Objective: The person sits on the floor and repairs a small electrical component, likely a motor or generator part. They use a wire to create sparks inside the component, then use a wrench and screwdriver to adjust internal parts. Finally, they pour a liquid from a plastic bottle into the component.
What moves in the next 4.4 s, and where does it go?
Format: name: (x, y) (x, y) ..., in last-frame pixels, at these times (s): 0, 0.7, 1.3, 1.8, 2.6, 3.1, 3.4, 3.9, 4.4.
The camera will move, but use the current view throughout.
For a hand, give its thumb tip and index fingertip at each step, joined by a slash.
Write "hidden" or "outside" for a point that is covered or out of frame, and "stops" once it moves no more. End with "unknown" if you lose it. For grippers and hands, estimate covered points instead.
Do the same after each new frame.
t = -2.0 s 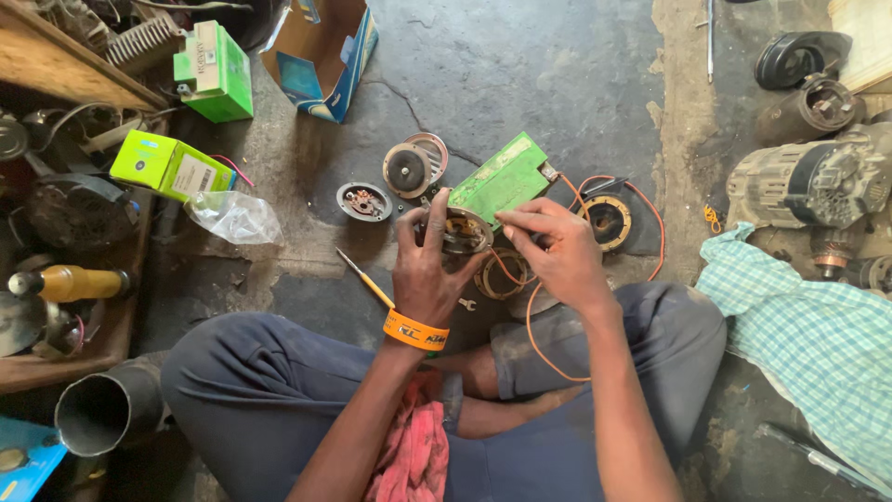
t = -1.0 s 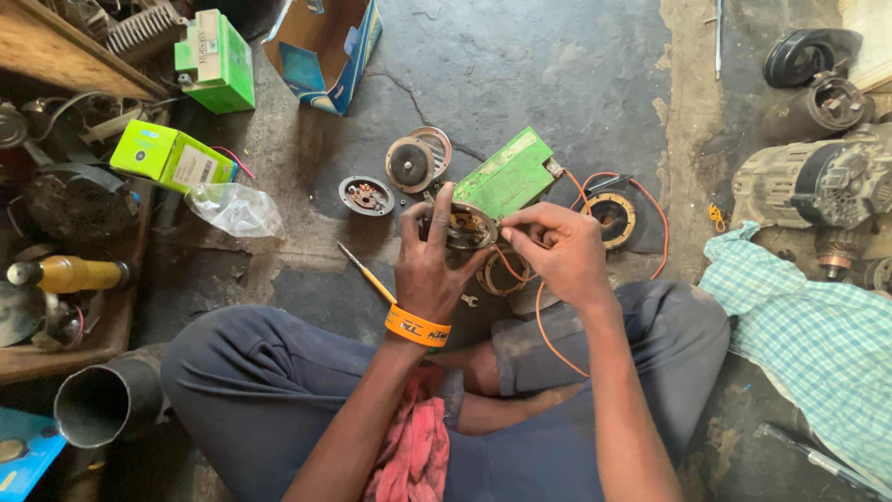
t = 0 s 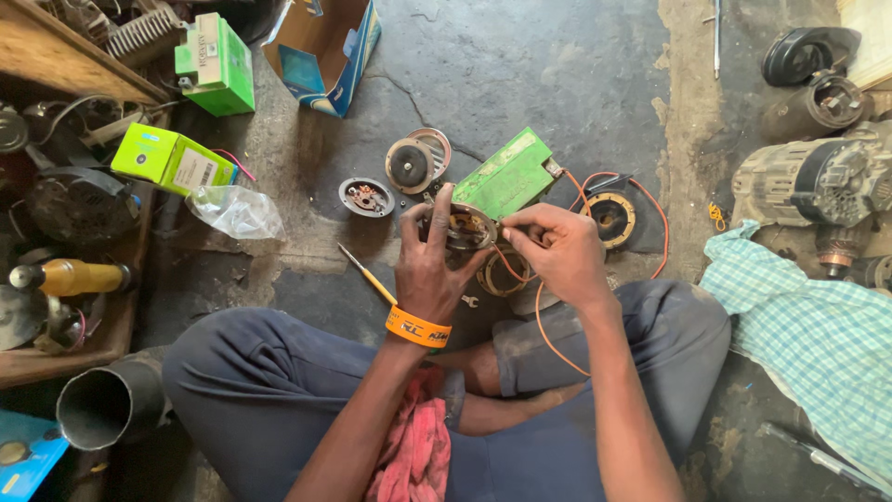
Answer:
right hand: (509, 233)/(510, 223) (508, 234)/(507, 223) (511, 223)/(510, 214) (511, 233)/(512, 222) (529, 209)/(528, 202) (517, 222)/(518, 212) (522, 215)/(527, 203) (517, 226)/(519, 215) (514, 230)/(515, 220)

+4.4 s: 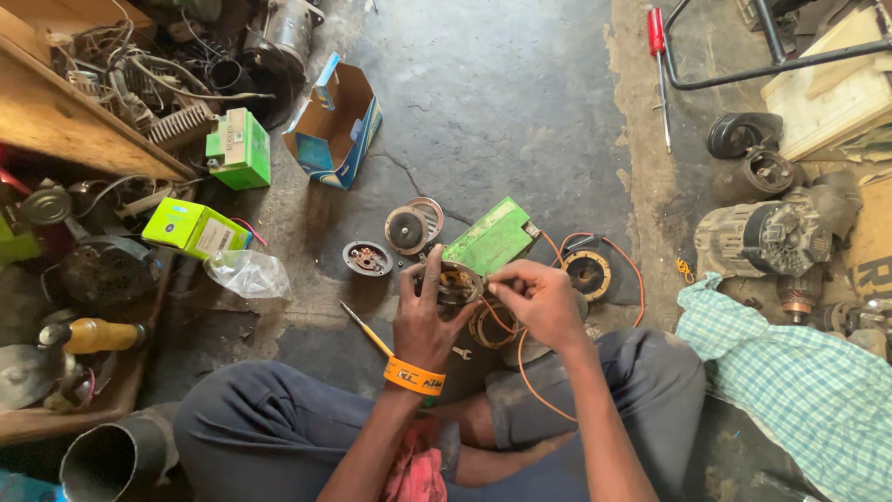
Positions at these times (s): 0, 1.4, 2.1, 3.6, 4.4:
round metal horn housing: (456, 284) (454, 286) (455, 285) (460, 265) (459, 262)
right hand: (489, 287)/(490, 278) (492, 285)/(486, 273) (495, 281)/(492, 269) (522, 270)/(523, 258) (489, 279)/(481, 263)

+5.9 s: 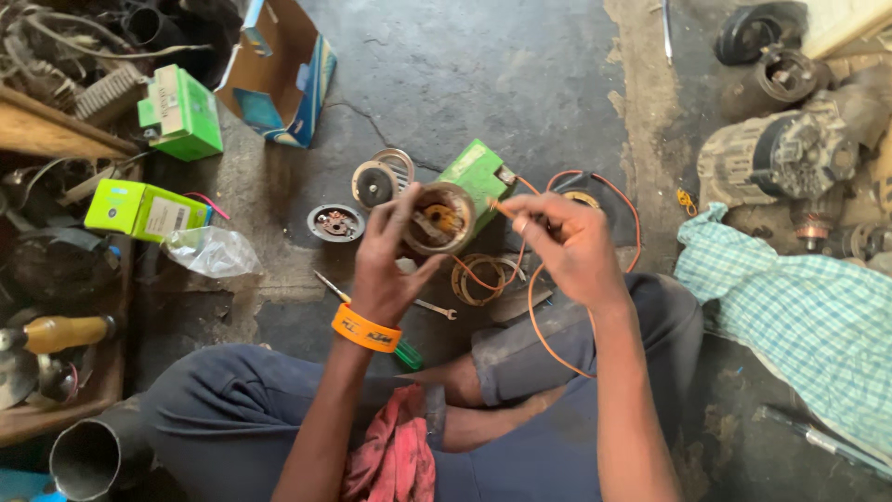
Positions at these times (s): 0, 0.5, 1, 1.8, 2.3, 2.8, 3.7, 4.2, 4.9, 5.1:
orange test wire: (532, 318) (516, 332) (512, 333) (523, 330) stops
left hand: (444, 259)/(415, 181) (447, 260)/(427, 189) stops
right hand: (516, 222)/(505, 205) (477, 230)/(473, 220) (469, 233)/(469, 224) (492, 216)/(488, 209) (483, 228)/(483, 219) (482, 218)/(484, 212) (473, 230)/(474, 216) (475, 236)/(475, 226) (473, 252)/(474, 245) (476, 243)/(477, 235)

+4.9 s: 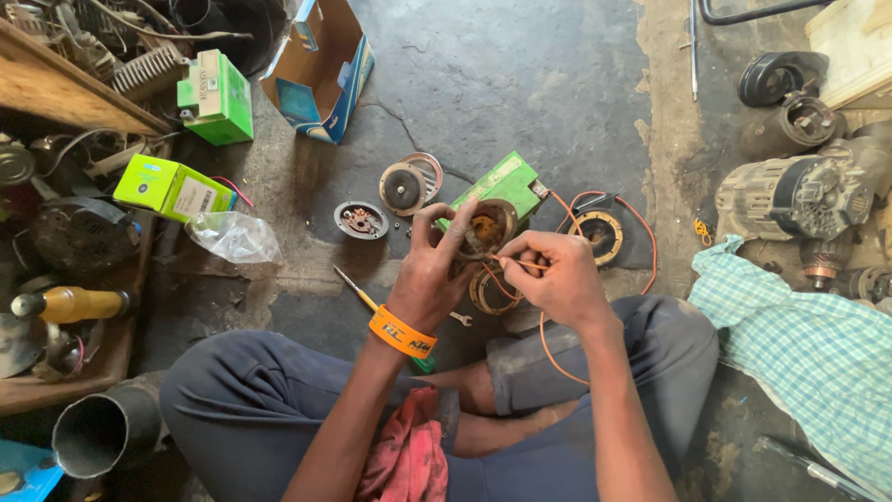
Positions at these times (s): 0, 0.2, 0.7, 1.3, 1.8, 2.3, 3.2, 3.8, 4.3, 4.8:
right hand: (503, 261)/(505, 254) (507, 253)/(509, 245) (505, 262)/(510, 258) (509, 258)/(514, 253) (514, 249)/(514, 246) (505, 236)/(498, 221) (497, 244)/(491, 231) (511, 255)/(508, 249) (526, 240)/(526, 237) (508, 253)/(504, 247)

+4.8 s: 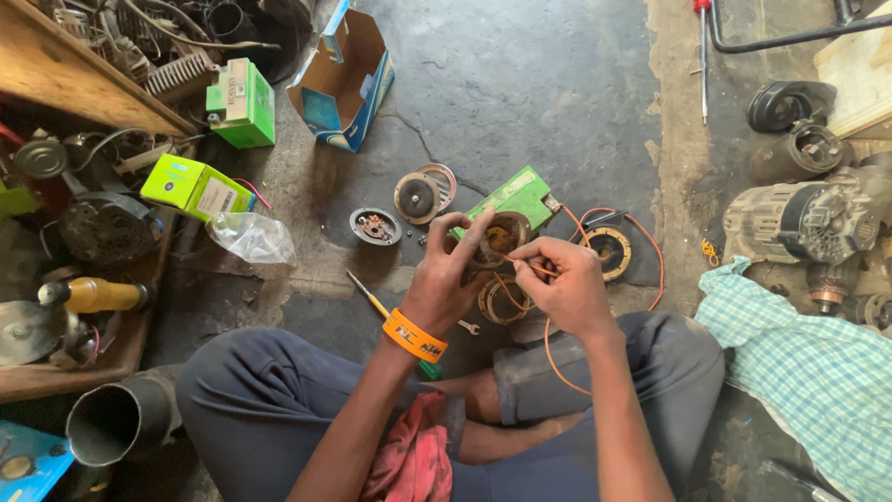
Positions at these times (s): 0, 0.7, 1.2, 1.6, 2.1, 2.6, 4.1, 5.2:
right hand: (519, 263)/(515, 257) (531, 254)/(530, 245) (535, 257)/(535, 253) (537, 252)/(536, 245) (535, 251)/(535, 242) (533, 243)/(533, 231) (560, 234)/(561, 228) (541, 237)/(541, 224)

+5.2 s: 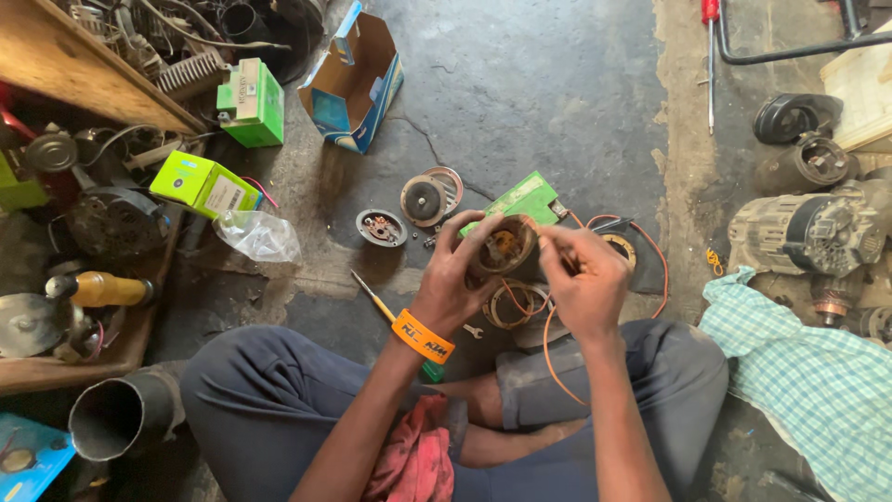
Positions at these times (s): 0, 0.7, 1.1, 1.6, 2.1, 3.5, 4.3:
right hand: (548, 241)/(548, 228) (515, 266)/(512, 256) (506, 281)/(502, 269) (536, 273)/(533, 265) (547, 253)/(545, 248) (519, 268)/(517, 253) (532, 275)/(530, 267)

